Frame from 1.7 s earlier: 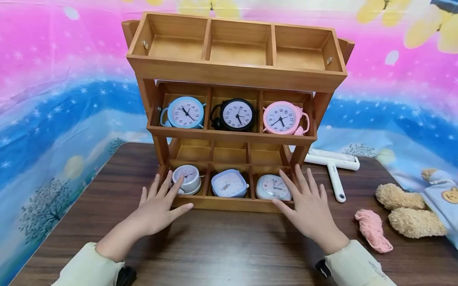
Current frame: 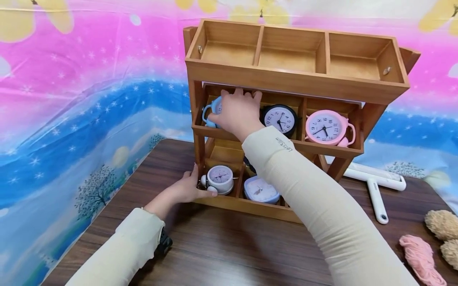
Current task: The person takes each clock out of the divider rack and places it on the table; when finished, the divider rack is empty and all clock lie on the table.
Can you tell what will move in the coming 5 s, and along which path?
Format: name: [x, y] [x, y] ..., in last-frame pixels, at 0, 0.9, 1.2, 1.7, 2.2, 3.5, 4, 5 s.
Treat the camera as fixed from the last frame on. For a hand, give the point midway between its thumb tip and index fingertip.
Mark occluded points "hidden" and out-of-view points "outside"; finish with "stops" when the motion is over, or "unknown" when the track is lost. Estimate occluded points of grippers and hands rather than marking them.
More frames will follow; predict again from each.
light blue twin-bell alarm clock: [225, 110] [212, 205] [208, 220] [207, 225] [211, 222] stops
black twin-bell alarm clock: [279, 121] [279, 121] [279, 121] [279, 121] [279, 121] [279, 117] [278, 118] [269, 228]
right hand: [212, 105] [199, 191] [195, 209] [194, 214] [202, 182] [261, 114] [258, 113] [251, 221]

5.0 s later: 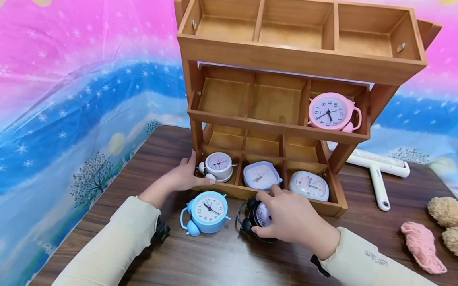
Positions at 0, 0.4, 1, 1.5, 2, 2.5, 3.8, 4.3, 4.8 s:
pink twin-bell alarm clock: [331, 112] [331, 112] [331, 112] [331, 112] [330, 111] [329, 111] [324, 198] [322, 223] [321, 231]
right hand: [250, 210] [249, 213] [249, 214] [273, 139] [309, 108] [309, 107] [303, 186] [300, 213] [296, 222]

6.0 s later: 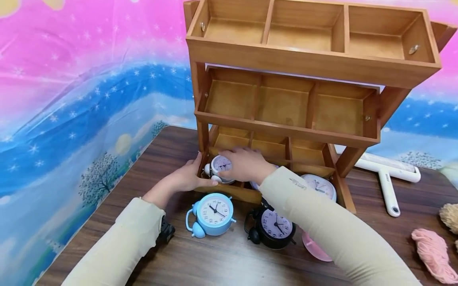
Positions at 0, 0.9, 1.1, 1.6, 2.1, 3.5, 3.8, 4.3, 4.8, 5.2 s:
white twin-bell alarm clock: [223, 168] [223, 158] [219, 167] [204, 241] [192, 266] [192, 260] stops
lavender square clock: [256, 183] [256, 183] [256, 183] [256, 183] [256, 183] [265, 179] [266, 179] [269, 173] [259, 213] [257, 253]
right hand: [215, 163] [212, 155] [207, 165] [191, 239] [182, 270] [252, 179] [258, 179] [257, 172] [246, 212] [241, 257]

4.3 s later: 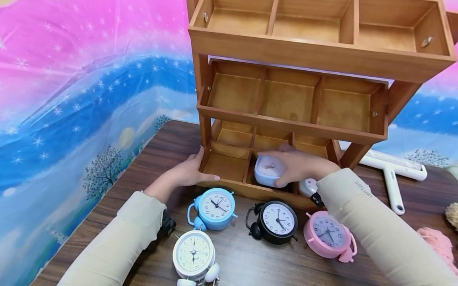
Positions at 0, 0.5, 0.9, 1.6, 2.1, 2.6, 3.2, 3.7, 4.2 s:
lavender square clock: [272, 169] [261, 209] [259, 248] [257, 264] stops
pale white oval clock: [311, 187] [311, 187] [311, 187] [311, 187] [311, 187] [321, 183] [321, 184] [324, 184] hidden
right hand: [260, 168] [248, 208] [243, 253] [240, 273] [255, 210] [294, 177] [297, 175] [298, 176] unknown

